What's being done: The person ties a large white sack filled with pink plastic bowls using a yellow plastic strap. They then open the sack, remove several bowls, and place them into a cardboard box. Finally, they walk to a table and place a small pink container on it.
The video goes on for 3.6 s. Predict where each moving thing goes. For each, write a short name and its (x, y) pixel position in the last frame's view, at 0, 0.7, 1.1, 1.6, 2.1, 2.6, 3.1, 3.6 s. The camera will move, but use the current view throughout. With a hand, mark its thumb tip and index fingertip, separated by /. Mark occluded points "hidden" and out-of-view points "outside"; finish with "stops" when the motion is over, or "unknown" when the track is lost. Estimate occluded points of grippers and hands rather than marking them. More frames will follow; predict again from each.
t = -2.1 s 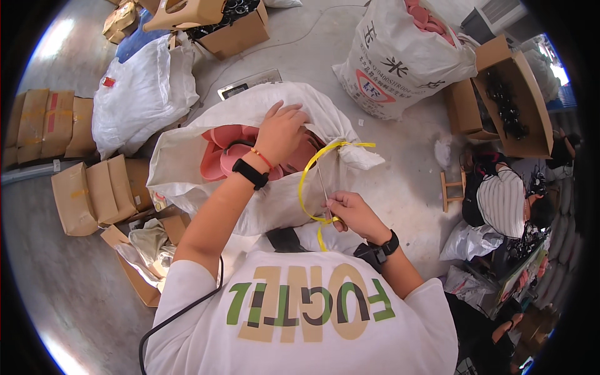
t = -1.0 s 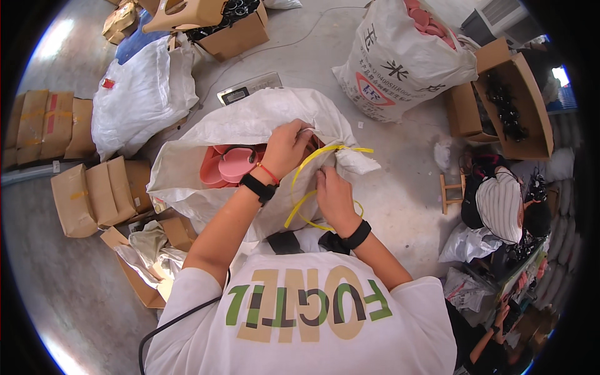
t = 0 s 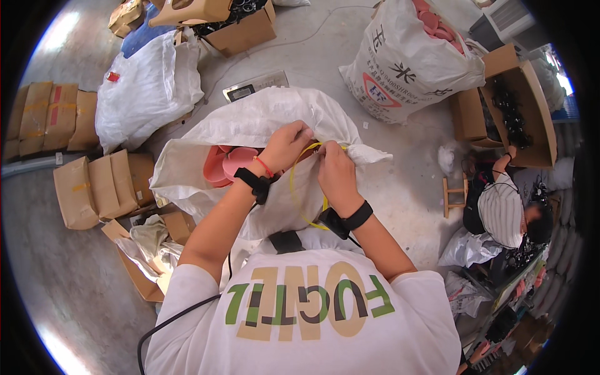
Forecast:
large white sack of pink bowls: (261, 159) (266, 168) (252, 170) (252, 170) (236, 182) (236, 176) (245, 165) (250, 161)
yellow plastic strap: (295, 167) (299, 160) (301, 169) (371, 278) (288, 223) (259, 170) (276, 152) (254, 168)
long metal sewing needle: (317, 145) (260, 36) (334, 129) hidden (343, 207) (295, 193) (288, 167) (287, 178)
left hand: (309, 131)/(309, 135) (241, 6)/(251, 16) (320, 108)/(330, 105) (318, 205)/(310, 207) (290, 210)/(283, 186) (289, 211)/(284, 200) (291, 172)/(295, 177) (284, 173)/(282, 172)
right hand: (326, 157)/(326, 151) (340, 127)/(342, 110) (362, 146)/(344, 143) outside/(488, 371) (355, 239)/(347, 226) (304, 217)/(303, 210) (296, 209)/(296, 200) (293, 223)/(298, 227)

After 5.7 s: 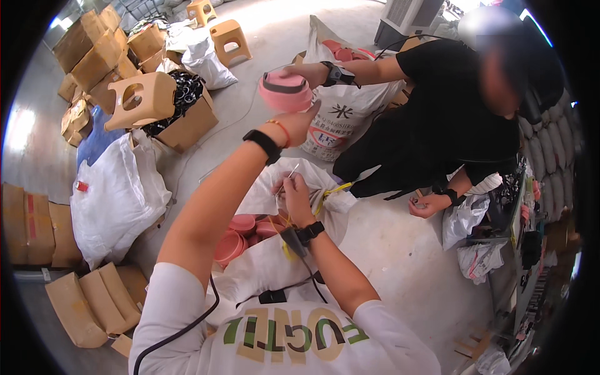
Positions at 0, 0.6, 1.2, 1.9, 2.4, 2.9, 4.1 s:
large white sack of pink bowls: (277, 230) (277, 230) (277, 230) (277, 230) (277, 230) (259, 232) (261, 224)
yellow plastic strap: (319, 199) (287, 223) (304, 204) (262, 264) (281, 246) (304, 262) (297, 287)
long metal sewing needle: (290, 176) (274, 144) (268, 161) (353, 249) (348, 259) (357, 242) (342, 234)
left hand: (297, 128)/(316, 103) (271, 168)/(277, 161) (263, 200)/(269, 190) (311, 302)/(314, 306) (287, 271)/(301, 260) (283, 239)/(286, 234) (282, 230)/(282, 227)
right hand: (285, 180)/(281, 178) (279, 139)/(273, 139) (265, 189)/(256, 189) (337, 278)/(282, 275) (302, 267)/(291, 253) (353, 253)/(341, 262) (336, 250)/(325, 249)

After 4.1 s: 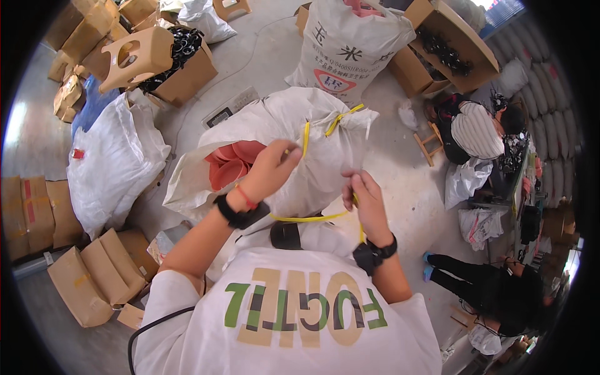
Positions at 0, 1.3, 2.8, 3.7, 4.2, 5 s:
large white sack of pink bowls: (272, 155) (272, 145) (261, 163) (259, 154) (265, 154) (261, 159)
yellow plastic strap: (314, 218) (322, 130) (262, 154) (329, 173) (323, 220) (303, 212)
long metal sewing needle: (362, 159) (309, 127) (299, 146) (383, 144) (400, 176) hidden
left hand: (298, 154)/(297, 154) (307, 125)/(312, 126) (295, 167)/(298, 167) (302, 184)/(311, 170) (297, 190)/(297, 184) (282, 181)/(277, 158)
right hand: (357, 176)/(344, 176) (320, 137)/(315, 136) (301, 150)/(298, 154) (391, 176)/(379, 179) (403, 219)/(392, 229) (399, 193)/(382, 194)

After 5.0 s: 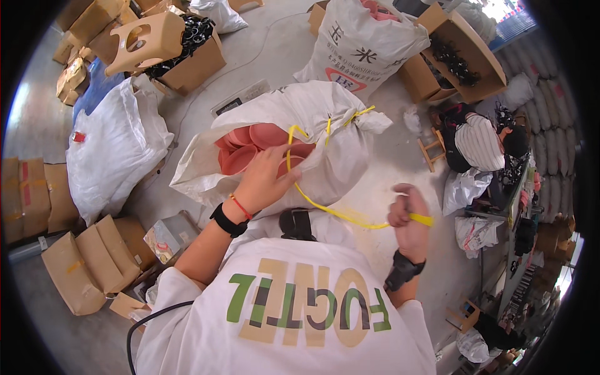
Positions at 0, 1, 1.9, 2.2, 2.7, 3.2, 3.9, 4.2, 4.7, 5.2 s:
large white sack of pink bowls: (279, 150) (277, 151) (279, 147) (265, 150) (273, 145) (282, 138) (290, 137) (292, 138) (274, 142) (272, 144)
yellow plastic strap: (319, 206) (299, 153) (282, 124) (299, 153) (297, 134) (309, 127) (274, 144) (327, 127) (271, 132) (294, 182)
long metal sewing needle: hidden (286, 166) (243, 114) (309, 92) (273, 138) (260, 118) (240, 90) (238, 63) (238, 18) (274, 101)
left hand: (299, 173)/(295, 150) (304, 177)/(299, 171) (238, 97)/(246, 111) (246, 117)/(245, 108) (252, 121)/(256, 111) (259, 125)/(259, 119) (221, 60)/(227, 66) (248, 58)/(248, 60) (260, 104)/(264, 98) (279, 166)/(281, 164)
right hand: (413, 192)/(397, 193) (312, 194)/(311, 195) (267, 143)/(264, 133) (300, 106)/(291, 111) (277, 155)/(277, 154) (272, 129)/(273, 125) (277, 129)/(279, 121) (255, 92)/(255, 83) (245, 43)/(238, 47) (293, 127)/(280, 134)

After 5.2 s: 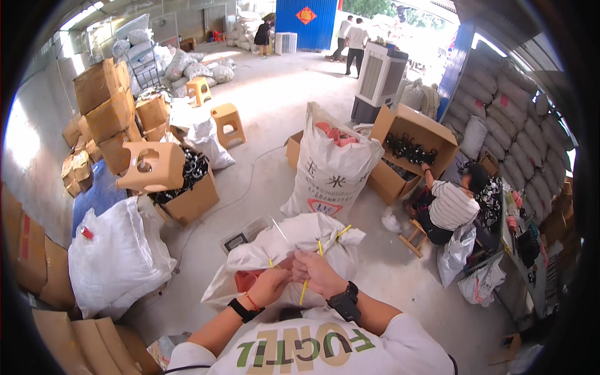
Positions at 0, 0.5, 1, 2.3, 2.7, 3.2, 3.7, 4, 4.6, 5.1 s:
large white sack of pink bowls: (286, 262) (277, 271) (281, 269) (299, 262) (293, 263) (282, 271) (286, 267) (287, 258) (281, 257) (279, 262)
yellow plastic strap: (304, 289) (286, 284) (311, 297) (290, 290) (288, 284) (281, 298) (291, 297) (287, 309) (318, 293) (275, 294)
long metal sewing needle: (282, 234) (314, 267) (337, 276) (299, 250) (294, 244) (287, 281) (303, 300) (304, 315) (369, 300) (281, 305)
left hand: (291, 280)/(292, 278) (316, 319)/(315, 314) (281, 278)/(289, 264) (282, 269)/(281, 248) (284, 268)/(290, 260) (284, 284)/(290, 279) (276, 286)/(279, 282) (279, 301)/(278, 300) (266, 288)/(264, 274) (254, 284)/(253, 279)
right hand: (297, 251)/(289, 256) (334, 289)/(325, 297) (340, 296)/(334, 297) (298, 265)/(293, 271) (298, 262)/(299, 269) (288, 293)/(288, 295) (308, 301)/(309, 301) (299, 320)/(289, 327) (359, 305)/(358, 306) (295, 314)/(293, 318)

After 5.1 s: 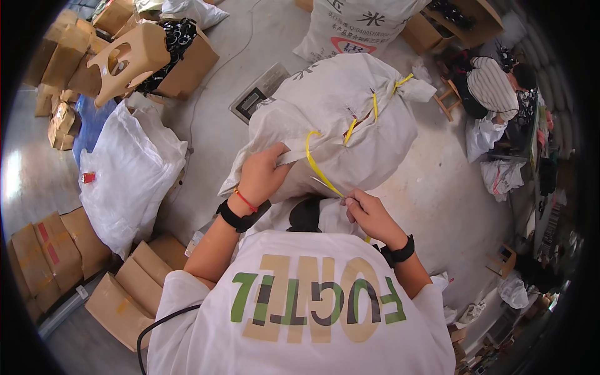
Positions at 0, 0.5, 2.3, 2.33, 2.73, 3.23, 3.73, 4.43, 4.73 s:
yellow plastic strap: (319, 172) (321, 164) (315, 160) (315, 160) (313, 159) (309, 152) (300, 141) (345, 131) (307, 189)
long metal sewing needle: (328, 187) (304, 177) (314, 187) (314, 186) (319, 174) (277, 138) (207, 86) (284, 82) (301, 158)
left hand: (290, 163)/(287, 155) (287, 165)/(288, 154) (281, 149)/(282, 145) (281, 149)/(282, 144) (282, 149)/(282, 145) (281, 147)/(282, 147) (198, 75)/(205, 77) (264, 135)/(279, 124) (297, 176)/(298, 166)
right hand: (348, 200)/(345, 205) (325, 204)/(314, 198) (320, 206)/(323, 205) (319, 207)/(323, 205) (330, 193)/(334, 192) (310, 175)/(316, 174) (325, 152)/(326, 145) (285, 113)/(273, 120) (333, 193)/(319, 202)

